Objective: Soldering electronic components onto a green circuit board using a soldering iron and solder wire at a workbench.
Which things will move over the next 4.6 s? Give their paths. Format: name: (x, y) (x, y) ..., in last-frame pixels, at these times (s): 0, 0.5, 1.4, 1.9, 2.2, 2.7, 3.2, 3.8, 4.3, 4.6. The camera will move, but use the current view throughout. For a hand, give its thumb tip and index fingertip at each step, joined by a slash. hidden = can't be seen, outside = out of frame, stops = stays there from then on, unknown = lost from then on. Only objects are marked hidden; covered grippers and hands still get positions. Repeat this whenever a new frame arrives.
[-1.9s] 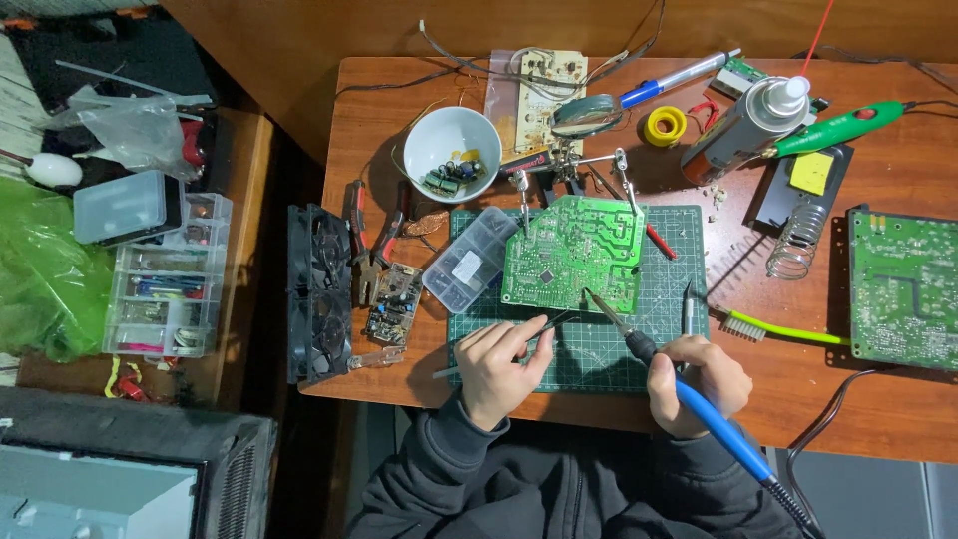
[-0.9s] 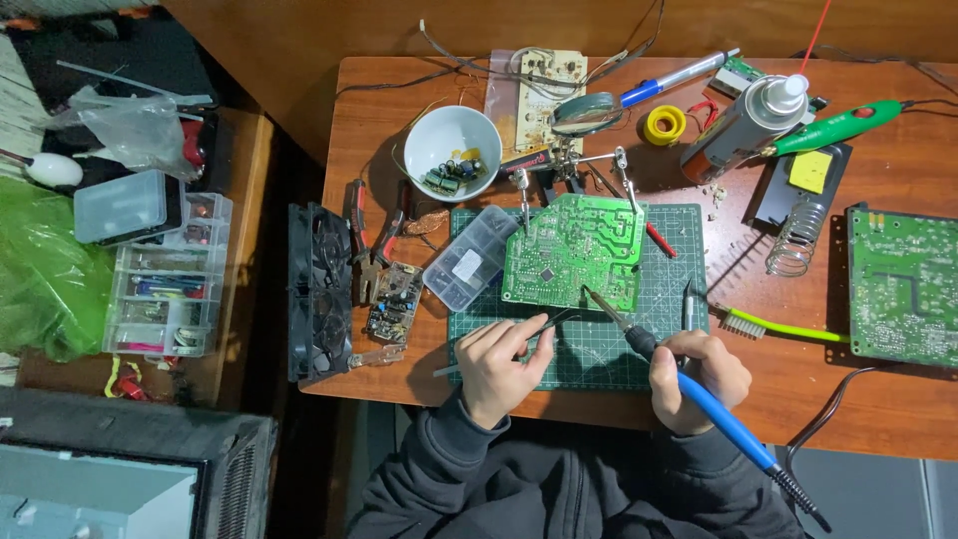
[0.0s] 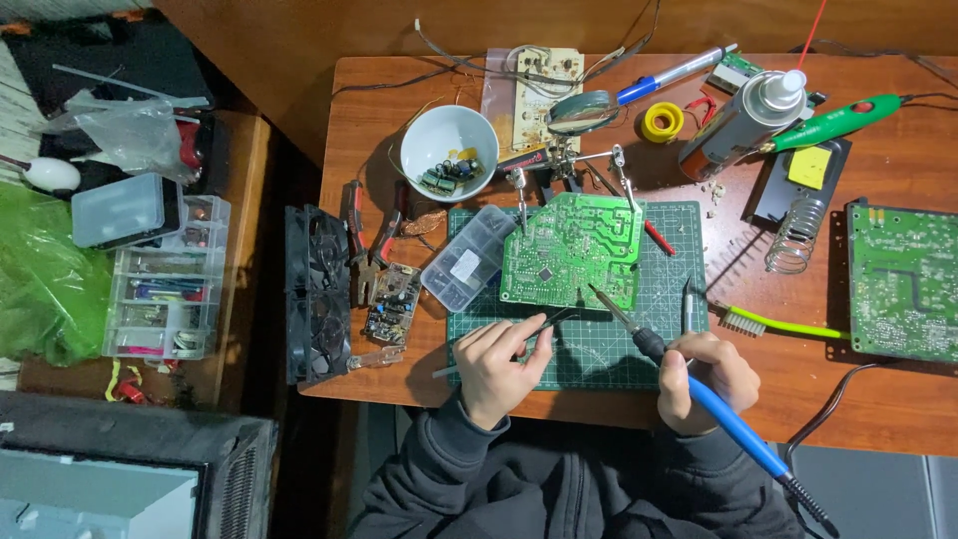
right hand: (673, 344)/(672, 356) (667, 346)/(667, 357) (661, 347)/(661, 354) (651, 351)/(652, 355) (649, 350)/(649, 356) (654, 351)/(653, 355) (655, 350)/(658, 354) (656, 350)/(656, 353) (660, 347)/(661, 353) (667, 352)/(664, 358)

